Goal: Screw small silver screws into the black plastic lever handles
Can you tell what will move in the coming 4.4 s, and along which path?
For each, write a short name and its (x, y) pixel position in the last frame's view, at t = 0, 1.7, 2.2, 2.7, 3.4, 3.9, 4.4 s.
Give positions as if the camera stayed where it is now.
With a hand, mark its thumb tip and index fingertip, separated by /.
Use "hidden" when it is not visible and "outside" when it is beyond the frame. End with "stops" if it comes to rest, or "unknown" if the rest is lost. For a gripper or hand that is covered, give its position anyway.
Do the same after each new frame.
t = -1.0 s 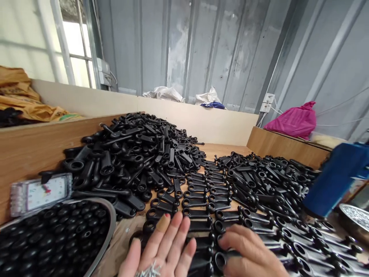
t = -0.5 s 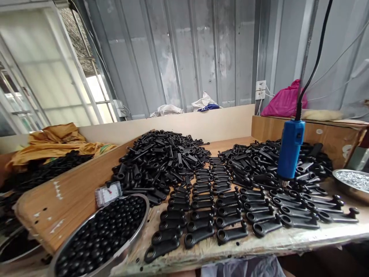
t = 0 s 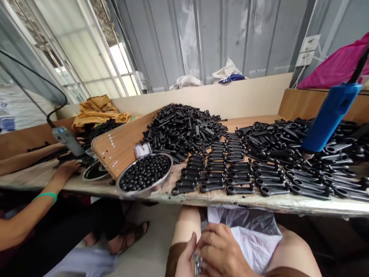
handful of small silver screws: hidden hidden hidden (173, 212) hidden hidden (186, 222)
right hand: (199, 253)/(199, 257) (195, 184)/(193, 185) (191, 181)/(191, 185) (188, 190)/(187, 194) (211, 218)/(207, 222) unknown

